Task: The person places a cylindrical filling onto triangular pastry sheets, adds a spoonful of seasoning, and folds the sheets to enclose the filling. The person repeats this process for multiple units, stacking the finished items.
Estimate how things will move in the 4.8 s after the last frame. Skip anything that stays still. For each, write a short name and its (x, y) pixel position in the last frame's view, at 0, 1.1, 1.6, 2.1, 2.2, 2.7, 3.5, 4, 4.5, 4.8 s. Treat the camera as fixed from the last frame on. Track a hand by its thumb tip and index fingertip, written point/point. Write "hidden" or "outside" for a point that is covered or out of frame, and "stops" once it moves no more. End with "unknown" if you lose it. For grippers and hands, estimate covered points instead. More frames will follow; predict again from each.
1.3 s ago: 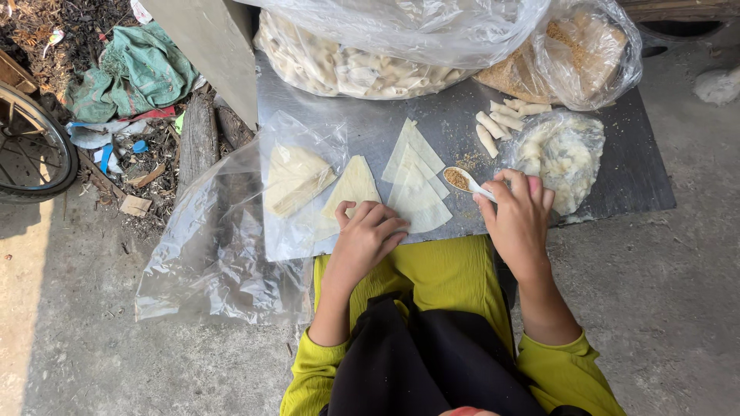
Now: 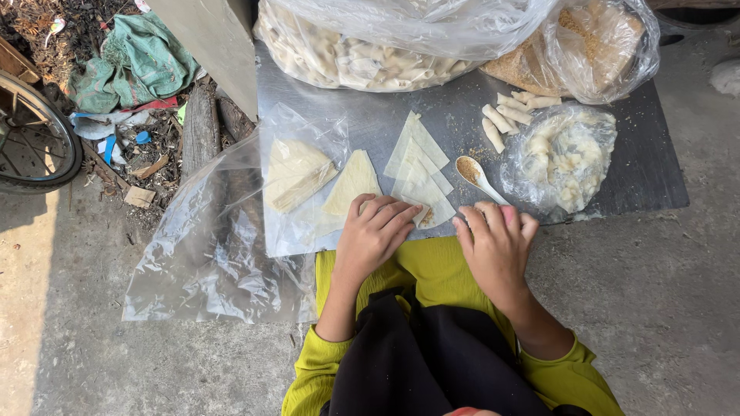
triangular pastry sheet with seasoning: (421, 200) (417, 192) (417, 190) (418, 187) (417, 186) (418, 178) (417, 160) (429, 142) (512, 121) (512, 121)
left hand: (413, 224)/(417, 206) (415, 211)/(412, 200) (413, 204)/(412, 195) (411, 199)/(412, 191) (409, 196)/(413, 187) (414, 188)/(413, 175) (414, 175)/(411, 143) (417, 179)/(404, 135) (412, 214)/(410, 194) (408, 205)/(407, 197)
right hand: (454, 220)/(463, 207) (422, 215)/(423, 198) (427, 203)/(422, 190) (426, 196)/(424, 181) (426, 196)/(425, 184) (428, 184)/(422, 174) (426, 173)/(424, 145) (433, 148)/(431, 135) (496, 175)/(509, 161) (493, 186)/(505, 174)

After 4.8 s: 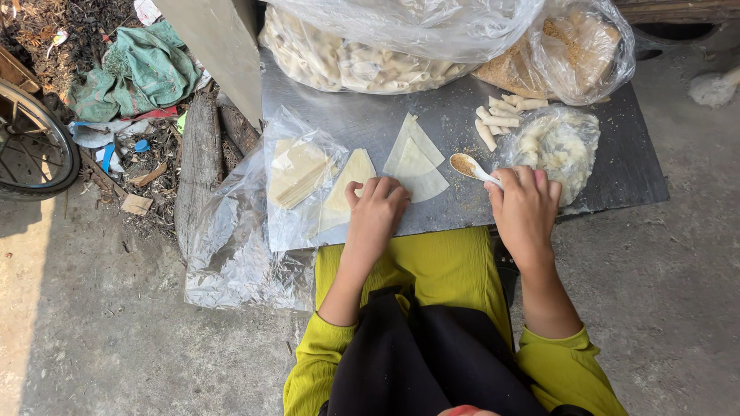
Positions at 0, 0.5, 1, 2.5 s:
white plastic spoon: (476, 171) (598, 45) hidden (438, 209)
triangular pastry sheet: (416, 176) (416, 176) (420, 173) (412, 208)
left hand: (406, 203)/(405, 194) (404, 203)/(407, 193) (414, 189)/(415, 180) (396, 234)/(402, 225)
right hand: (487, 183)/(497, 172) (621, 63)/(623, 48) (572, 80)/(568, 78) (455, 224)/(451, 211)

